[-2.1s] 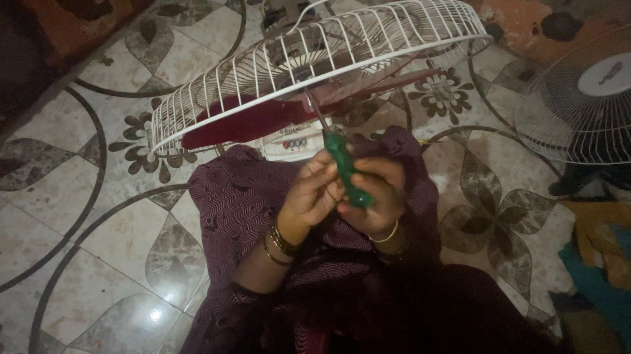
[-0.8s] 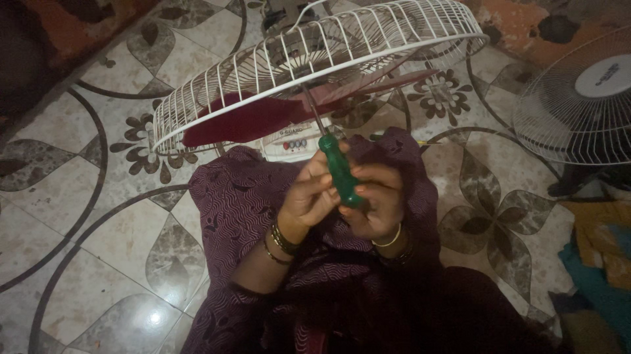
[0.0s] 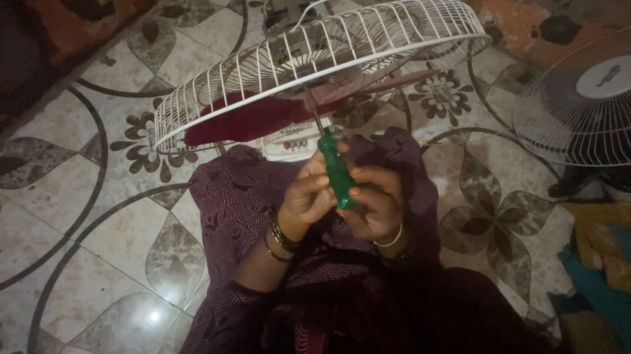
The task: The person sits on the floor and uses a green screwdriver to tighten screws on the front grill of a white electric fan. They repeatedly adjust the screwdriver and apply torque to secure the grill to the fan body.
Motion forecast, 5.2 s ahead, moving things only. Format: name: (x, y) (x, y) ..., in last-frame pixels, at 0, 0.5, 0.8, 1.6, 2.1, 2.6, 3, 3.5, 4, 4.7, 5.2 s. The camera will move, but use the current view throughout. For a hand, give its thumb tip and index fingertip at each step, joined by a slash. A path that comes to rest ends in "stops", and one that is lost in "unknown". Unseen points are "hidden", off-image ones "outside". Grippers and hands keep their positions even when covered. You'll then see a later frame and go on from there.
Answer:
left hand: (325, 180)/(345, 146) (329, 176)/(341, 149) (334, 184)/(346, 152) (330, 182)/(345, 155) (331, 173)/(344, 158) (335, 175)/(348, 153) (338, 178)/(350, 159) (332, 173)/(347, 153) (326, 175)/(341, 160) (328, 173)/(337, 154) (330, 173)/(342, 144)
right hand: (338, 207)/(352, 186) (346, 205)/(348, 187) (344, 206)/(361, 184) (339, 207)/(347, 188) (339, 210)/(348, 189) (343, 206)/(350, 186) (348, 212)/(360, 180) (332, 208)/(355, 186) (328, 215)/(337, 189) (338, 210)/(342, 188) (337, 207)/(354, 182)

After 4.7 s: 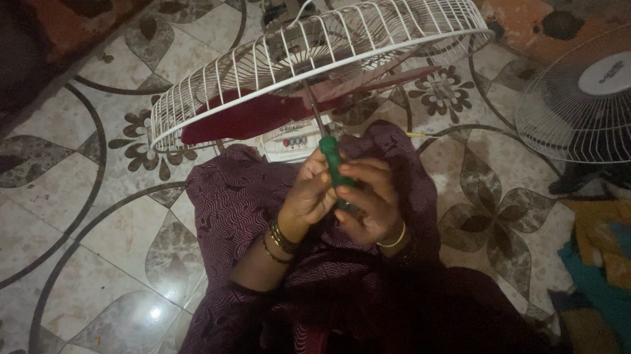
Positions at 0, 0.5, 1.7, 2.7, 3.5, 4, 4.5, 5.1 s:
right hand: (338, 208)/(342, 187) (336, 206)/(354, 180) (329, 213)/(338, 193) (337, 212)/(345, 185) (344, 213)/(343, 191) (333, 214)/(353, 190) (333, 211)/(339, 189) (340, 214)/(342, 190)

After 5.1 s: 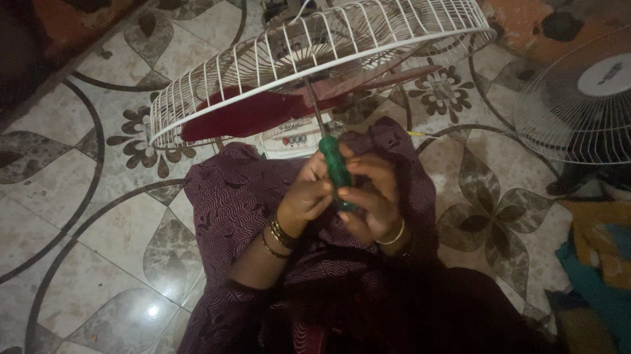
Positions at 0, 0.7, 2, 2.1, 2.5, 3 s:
green-handled screwdriver: (330, 148) (332, 147) (334, 147) (335, 147) (363, 144) (359, 146)
left hand: (331, 181)/(347, 152) (334, 171)/(344, 153) (337, 173)/(346, 149) (337, 171)/(347, 149) (336, 156)/(342, 152) (348, 166)/(348, 152)
right hand: (341, 212)/(343, 189) (337, 206)/(350, 187) (331, 189)/(343, 166) (330, 187)/(342, 161) (361, 178)/(371, 166) (363, 187)/(363, 167)

